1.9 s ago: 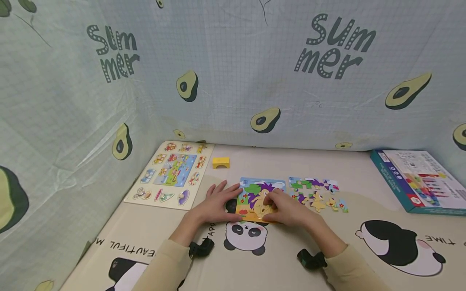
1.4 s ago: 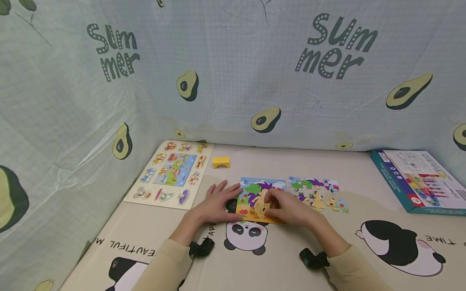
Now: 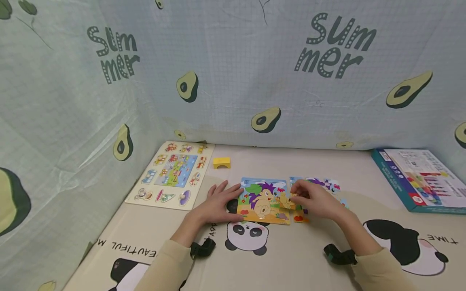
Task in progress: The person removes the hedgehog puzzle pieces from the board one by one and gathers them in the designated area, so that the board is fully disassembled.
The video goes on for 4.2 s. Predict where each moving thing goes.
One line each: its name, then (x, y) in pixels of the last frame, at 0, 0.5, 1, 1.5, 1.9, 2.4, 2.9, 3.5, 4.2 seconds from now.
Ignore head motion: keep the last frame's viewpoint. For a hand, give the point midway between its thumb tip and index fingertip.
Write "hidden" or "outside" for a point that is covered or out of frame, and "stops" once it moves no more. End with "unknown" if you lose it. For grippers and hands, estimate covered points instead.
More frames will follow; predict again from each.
tan hedgehog body puzzle piece: (287, 202) (307, 200) (316, 203) (322, 212) (322, 215) (322, 216) (322, 216) (321, 217) hidden
right hand: (288, 196) (307, 196) (318, 198) (322, 207) (321, 211) (320, 214) (320, 217) (319, 211) (286, 199)

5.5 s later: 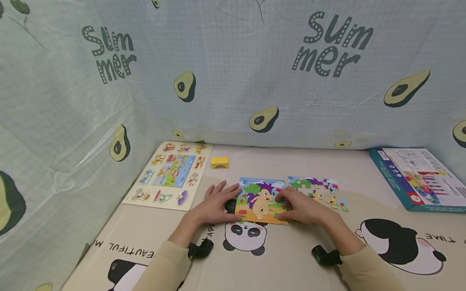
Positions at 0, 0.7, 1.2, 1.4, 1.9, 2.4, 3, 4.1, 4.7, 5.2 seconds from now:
orange and green corner puzzle piece: (278, 213) (278, 213) (277, 211) (278, 210) (292, 211) (308, 212) (332, 218) (346, 220) stops
right hand: (272, 209) (272, 206) (273, 203) (275, 201) (290, 202) (304, 204) (327, 209) (338, 215) stops

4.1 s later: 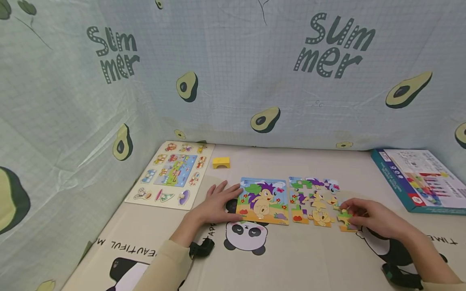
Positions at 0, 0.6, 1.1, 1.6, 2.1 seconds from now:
right hand: (339, 215) (338, 216) (338, 216) (338, 213) (330, 205)

